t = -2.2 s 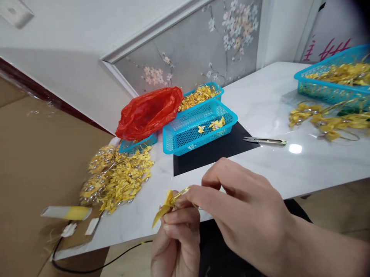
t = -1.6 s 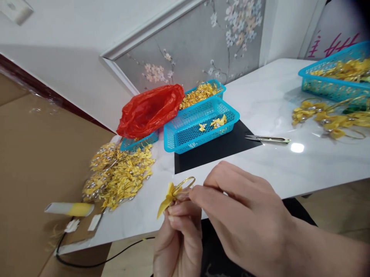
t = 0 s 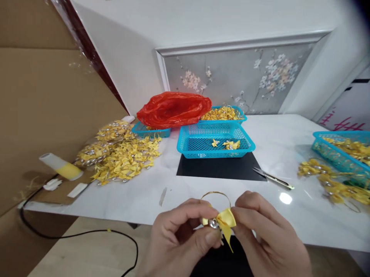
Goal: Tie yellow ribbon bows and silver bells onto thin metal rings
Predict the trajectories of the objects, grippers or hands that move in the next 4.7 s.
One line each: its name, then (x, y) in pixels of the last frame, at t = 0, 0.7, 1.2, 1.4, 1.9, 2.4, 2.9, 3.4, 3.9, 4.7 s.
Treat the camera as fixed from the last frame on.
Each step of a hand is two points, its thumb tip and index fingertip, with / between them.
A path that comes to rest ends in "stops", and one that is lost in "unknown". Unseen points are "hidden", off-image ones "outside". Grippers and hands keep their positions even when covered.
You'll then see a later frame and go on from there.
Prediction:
metal ring with yellow bow and silver bell: (220, 219) (222, 222) (221, 218) (223, 214) (227, 212) (228, 214) (220, 206) (219, 203) (220, 202) (227, 216)
left hand: (220, 228)/(220, 218) (222, 234)/(224, 223) (213, 213)/(218, 231) (214, 207)/(219, 224) (224, 212)/(224, 211) (225, 214)/(227, 218) (220, 214)/(215, 211) (216, 209)/(213, 211) (222, 210)/(213, 210) (225, 217)/(224, 220)
right hand: (233, 218)/(228, 229) (233, 228)/(223, 234) (237, 223)/(225, 225) (236, 223)/(224, 221) (243, 221)/(227, 217) (240, 221)/(233, 232) (238, 219)/(220, 211) (238, 220)/(221, 210) (237, 225)/(220, 210) (240, 219)/(234, 239)

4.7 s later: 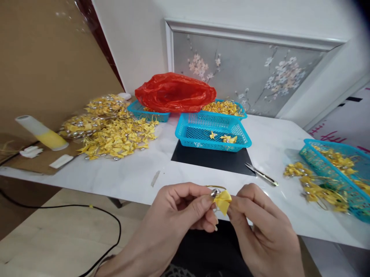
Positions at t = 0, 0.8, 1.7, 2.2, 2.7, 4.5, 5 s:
metal ring with yellow bow and silver bell: (220, 199) (220, 203) (215, 200) (215, 202) (219, 204) (177, 163) (164, 163)
left hand: (220, 198)/(217, 201) (214, 196)/(220, 200) (215, 187)/(214, 203) (215, 199)/(215, 196) (219, 208)/(219, 200) (181, 169)/(175, 168) (168, 168)/(162, 166)
right hand: (232, 202)/(224, 219) (231, 206)/(224, 216) (226, 204)/(214, 202) (229, 202)/(216, 201) (230, 202)/(217, 209) unknown

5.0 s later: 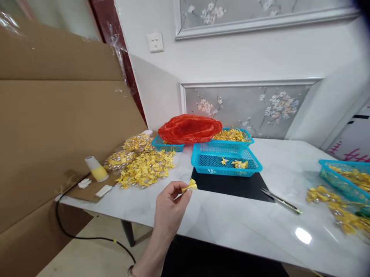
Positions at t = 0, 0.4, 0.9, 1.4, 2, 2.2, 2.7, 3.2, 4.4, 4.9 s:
metal ring with yellow bow and silver bell: (190, 186) (211, 196) (222, 200) (223, 200) (224, 201) (224, 201) (226, 202) (227, 203) (239, 222) (240, 223)
needle with yellow thread: hidden hidden (231, 208) (231, 207) (234, 208) (234, 207) (235, 207) (234, 210) (242, 211) (242, 206)
left hand: (194, 190)/(189, 189) (211, 202)/(208, 196) (219, 208)/(221, 202) (217, 211)/(226, 207) (221, 207)/(221, 200) (224, 206)/(220, 199) (223, 210)/(224, 200) (219, 213)/(229, 209) (237, 222)/(235, 220) (239, 222)/(235, 220)

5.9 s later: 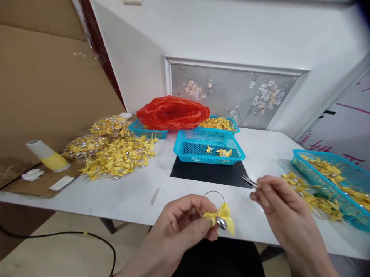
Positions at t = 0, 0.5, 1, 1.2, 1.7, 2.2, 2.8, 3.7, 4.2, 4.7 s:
metal ring with yellow bow and silver bell: (219, 216) (214, 218) (214, 217) (213, 215) (205, 199) (207, 202) (209, 205) (191, 192) (190, 190) (194, 193)
needle with yellow thread: (253, 186) (225, 205) (225, 204) (222, 210) (215, 224) (211, 202) (207, 183) (228, 219) (223, 235) (219, 249)
left hand: (215, 216)/(216, 212) (220, 232)/(215, 217) (220, 229)/(215, 213) (217, 226)/(209, 202) (202, 200)/(197, 193) (199, 190)/(206, 193) (209, 197)/(210, 200) (188, 199)/(194, 211) (191, 188)/(195, 191) (192, 192)/(197, 197)
right hand: (264, 186)/(265, 181) (224, 209)/(228, 232) (224, 209)/(228, 233) (223, 209)/(225, 231) (217, 199)/(213, 206) (215, 194)/(211, 205) (211, 182)/(208, 190) (249, 221)/(252, 249) unknown

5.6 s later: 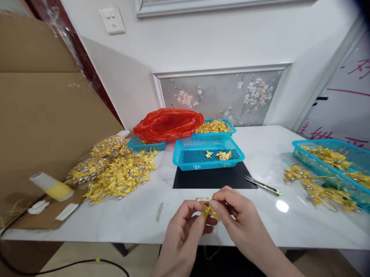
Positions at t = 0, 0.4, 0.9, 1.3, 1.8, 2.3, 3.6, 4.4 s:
metal ring with yellow bow and silver bell: (208, 209) (207, 208) (203, 207) (201, 210) (204, 211) (203, 211) stops
needle with yellow thread: (205, 200) (213, 211) (204, 247) (204, 245) (204, 249) (203, 251) (248, 184) (246, 182)
left hand: (207, 211)/(209, 214) (212, 210)/(210, 221) (203, 209)/(206, 216) (200, 212)/(202, 224) (203, 210)/(205, 222) (206, 211)/(206, 225) (192, 209)/(192, 227) (189, 204)/(195, 214)
right hand: (213, 201)/(212, 214) (214, 202)/(211, 212) (215, 237)/(197, 228) (217, 212)/(203, 210) (215, 215)/(204, 211) (213, 215)/(203, 221) (270, 176)/(269, 176) (274, 176)/(272, 175)

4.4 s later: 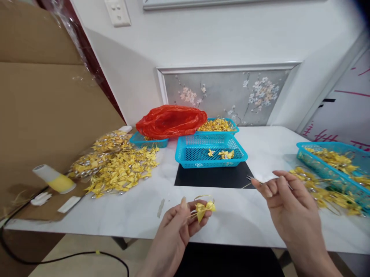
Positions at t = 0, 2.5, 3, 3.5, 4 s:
metal ring with yellow bow and silver bell: (204, 207) (215, 215) (203, 209) (194, 197) (204, 201)
left hand: (192, 201)/(198, 212) (209, 217)/(214, 214) (202, 208)/(202, 208) (194, 197)/(192, 195) (203, 195)/(201, 197)

